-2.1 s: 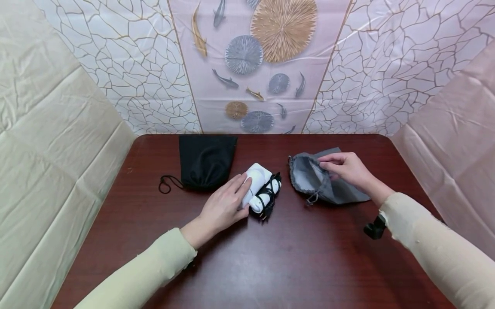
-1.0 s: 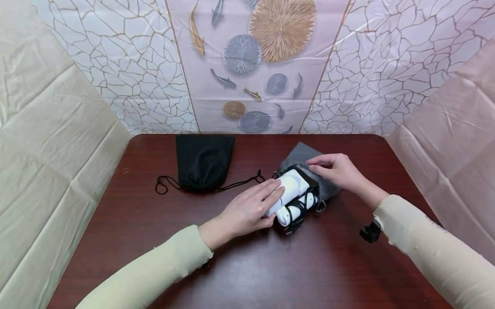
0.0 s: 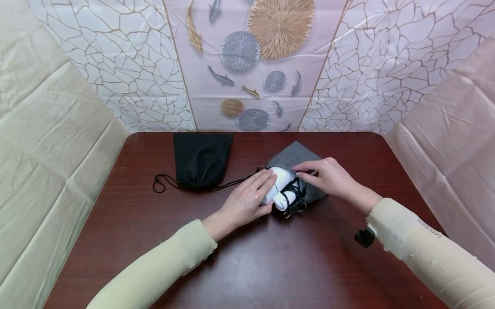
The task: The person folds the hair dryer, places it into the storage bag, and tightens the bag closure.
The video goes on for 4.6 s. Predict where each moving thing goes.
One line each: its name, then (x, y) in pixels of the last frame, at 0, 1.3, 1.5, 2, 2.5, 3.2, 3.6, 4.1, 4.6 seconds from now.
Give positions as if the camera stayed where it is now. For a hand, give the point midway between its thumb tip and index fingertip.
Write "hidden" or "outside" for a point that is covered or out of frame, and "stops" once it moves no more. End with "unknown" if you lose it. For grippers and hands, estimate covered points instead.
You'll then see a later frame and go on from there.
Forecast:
white folded hair dryer with black cord: (282, 189) (277, 187) (276, 188) (276, 189) (275, 190) (272, 191) (267, 189) (267, 186) (263, 183)
gray drawstring storage bag: (299, 168) (304, 171) (305, 170) (304, 171) (305, 173) (304, 174) (302, 176) (301, 181) (295, 176)
left hand: (278, 188) (275, 181) (275, 182) (276, 182) (277, 182) (274, 185) (265, 187) (267, 181) (265, 176)
right hand: (300, 172) (294, 183) (293, 185) (290, 184) (288, 184) (289, 186) (286, 186) (281, 179) (277, 178)

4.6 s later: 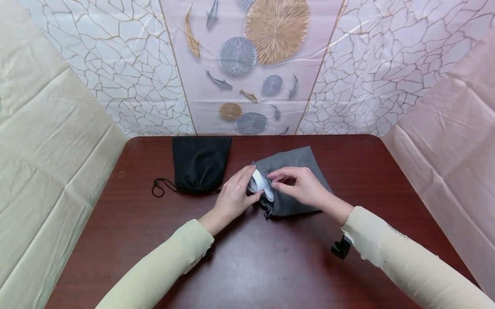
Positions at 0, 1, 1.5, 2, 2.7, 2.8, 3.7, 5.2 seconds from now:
white folded hair dryer with black cord: (261, 185) (262, 189) (269, 190) (279, 190) hidden hidden hidden hidden
left hand: (263, 179) (263, 181) (268, 185) (274, 186) (265, 188) (264, 188) stops
right hand: (275, 181) (280, 184) (285, 180) (291, 180) (301, 196) (302, 200) (288, 200) (318, 213)

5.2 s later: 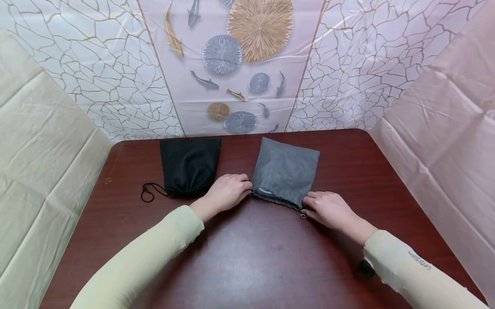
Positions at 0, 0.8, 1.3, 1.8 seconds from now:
left hand: (254, 191) (244, 178) (226, 180) (220, 184)
right hand: (309, 209) (336, 190) (349, 188) (361, 186)

